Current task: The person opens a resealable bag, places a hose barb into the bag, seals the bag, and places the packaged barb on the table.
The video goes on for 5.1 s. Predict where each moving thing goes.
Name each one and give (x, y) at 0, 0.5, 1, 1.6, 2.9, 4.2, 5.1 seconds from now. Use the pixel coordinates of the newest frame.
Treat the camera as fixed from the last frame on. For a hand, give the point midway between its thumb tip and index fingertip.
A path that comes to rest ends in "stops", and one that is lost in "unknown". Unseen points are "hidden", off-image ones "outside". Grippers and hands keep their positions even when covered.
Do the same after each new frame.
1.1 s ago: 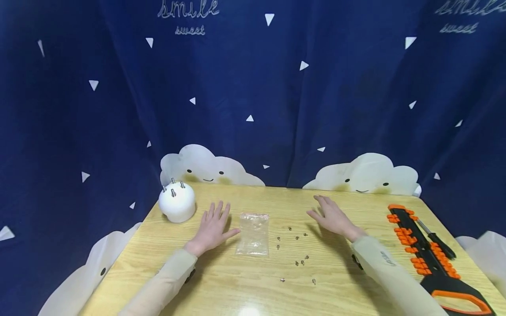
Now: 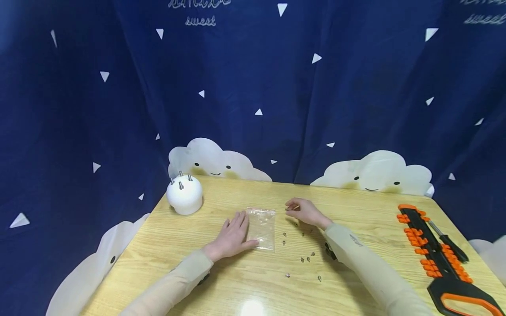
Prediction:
right hand: (288, 209) (278, 209) (275, 212) (278, 214) (272, 222) (270, 227) (266, 225)

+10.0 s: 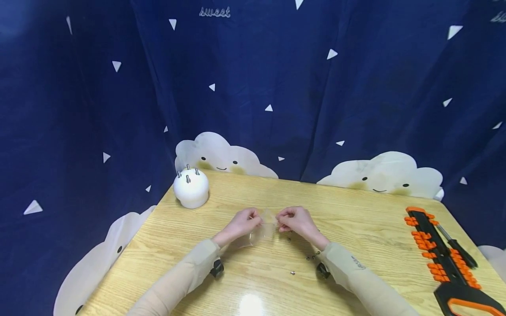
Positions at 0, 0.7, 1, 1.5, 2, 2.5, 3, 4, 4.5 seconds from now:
left hand: (261, 222) (257, 221) (262, 222) (269, 217) (271, 221) (271, 223) (271, 222) (271, 229) (270, 228)
right hand: (279, 218) (283, 218) (282, 218) (281, 218) (278, 218) (277, 219) (277, 221) (298, 217) (317, 223)

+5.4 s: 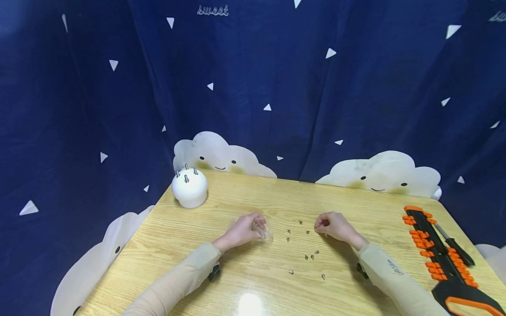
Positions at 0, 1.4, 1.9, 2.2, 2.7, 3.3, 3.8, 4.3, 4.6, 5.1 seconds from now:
small metal hose barb: (316, 230) (290, 222) (277, 221) (272, 222) hidden hidden hidden hidden hidden hidden
right hand: (318, 229) (293, 222) (280, 221) (275, 222) (272, 221) (294, 210) (303, 219) stops

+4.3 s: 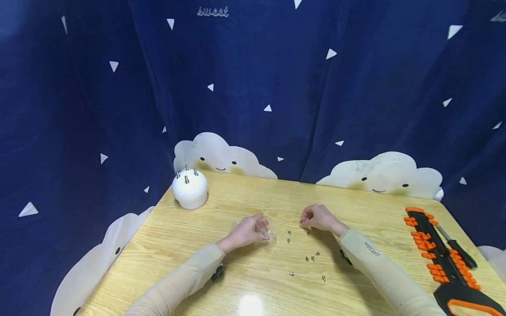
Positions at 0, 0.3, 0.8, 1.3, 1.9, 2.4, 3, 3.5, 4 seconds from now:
small metal hose barb: (301, 225) (301, 223) (301, 221) (297, 221) (288, 221) (278, 222) hidden hidden hidden
right hand: (304, 224) (304, 223) (304, 220) (300, 220) (291, 222) (281, 223) (280, 223) (294, 225) (310, 229)

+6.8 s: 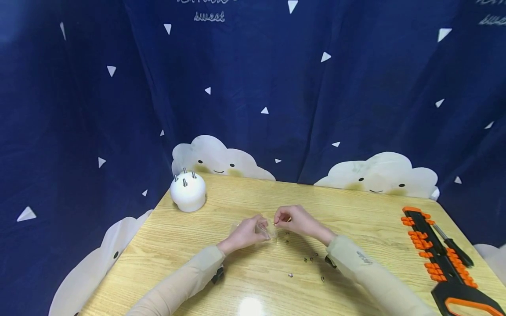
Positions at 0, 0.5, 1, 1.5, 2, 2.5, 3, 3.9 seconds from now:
small metal hose barb: (287, 233) (287, 233) (287, 233) (287, 232) (287, 234) (285, 231) (281, 229) (278, 229)
right hand: (279, 224) (279, 225) (291, 227) (290, 233) (290, 234) (287, 228) (283, 226) (281, 227)

